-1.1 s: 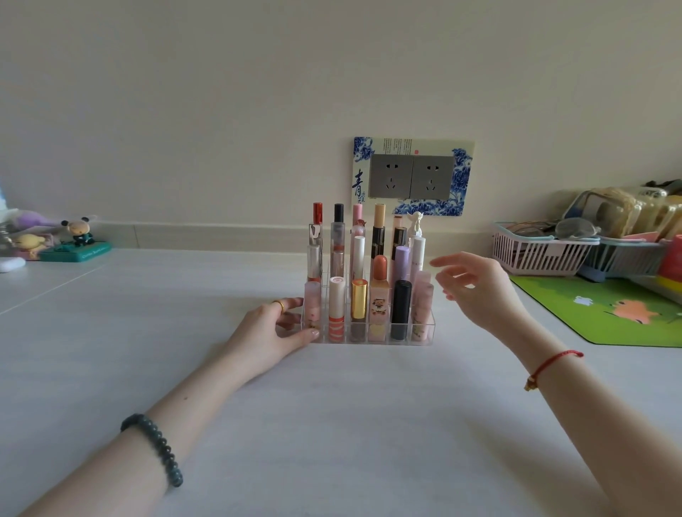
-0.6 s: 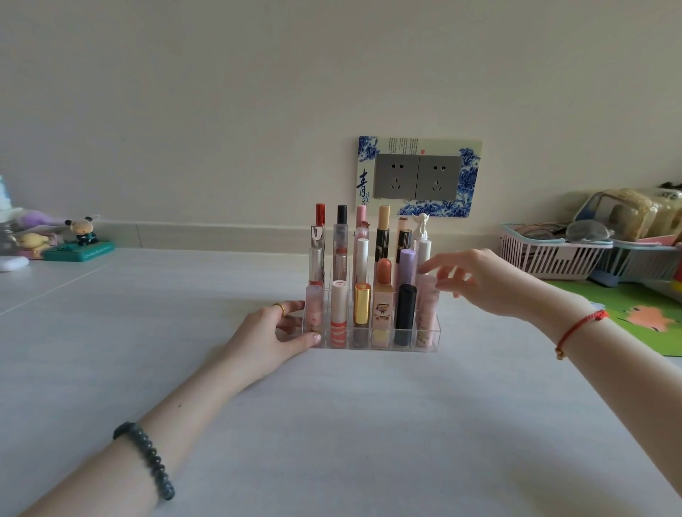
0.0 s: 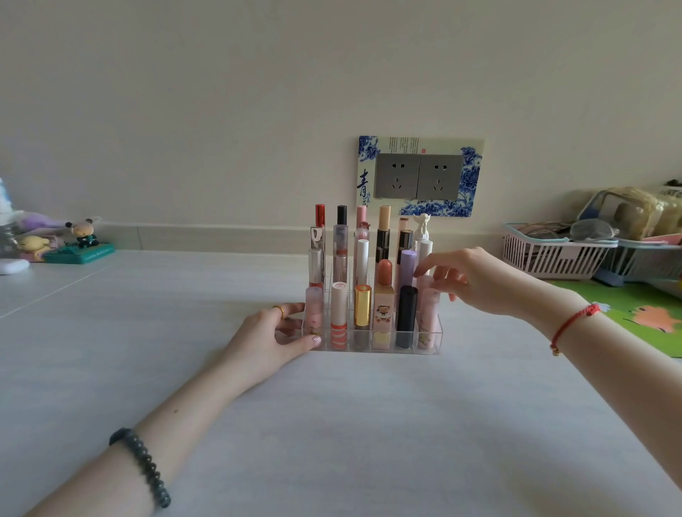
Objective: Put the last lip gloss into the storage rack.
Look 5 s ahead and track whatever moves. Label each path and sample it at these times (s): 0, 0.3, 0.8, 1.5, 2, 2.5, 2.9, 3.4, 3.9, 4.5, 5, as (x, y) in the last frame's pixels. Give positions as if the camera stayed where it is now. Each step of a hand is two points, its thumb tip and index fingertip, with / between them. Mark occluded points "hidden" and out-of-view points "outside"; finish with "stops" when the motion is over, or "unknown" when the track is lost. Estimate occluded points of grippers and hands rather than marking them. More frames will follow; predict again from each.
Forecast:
black lip gloss tube: (406, 316) (406, 316) (406, 316) (406, 316) (406, 316) (406, 316) (406, 316) (406, 316) (404, 316) (402, 317) (391, 325)
left hand: (318, 337)/(309, 305) (318, 336)/(309, 305) (319, 335)/(309, 304) (318, 337)/(306, 304) (317, 317)/(302, 292) (319, 313)/(313, 305) (319, 312)/(315, 307) (318, 312)/(315, 302) (313, 307)/(308, 296) (313, 308)/(308, 299) (314, 311)/(310, 304)
right hand: (428, 284)/(412, 279) (434, 276)/(415, 265) (394, 249)/(405, 248) (393, 250)/(404, 252) (435, 254)/(440, 260) (457, 277)/(451, 289) (453, 284)/(449, 295) (423, 293)/(422, 284) (397, 288)/(407, 281) (395, 282)/(403, 276) (324, 281)/(337, 272)

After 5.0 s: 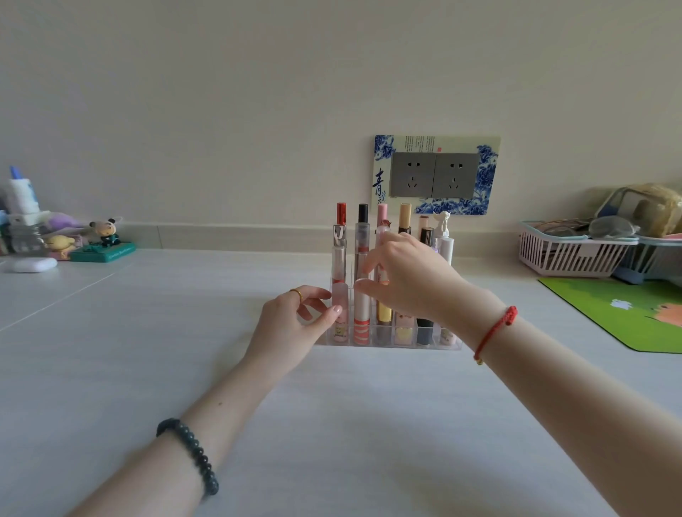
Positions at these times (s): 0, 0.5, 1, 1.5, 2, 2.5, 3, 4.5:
right hand: (349, 277)/(360, 269) (346, 279)/(355, 275) (368, 288)/(373, 276) (366, 288)/(370, 279) (381, 281)/(384, 272) (394, 288)/(396, 278) (431, 238)/(431, 234) (459, 284)/(447, 274)

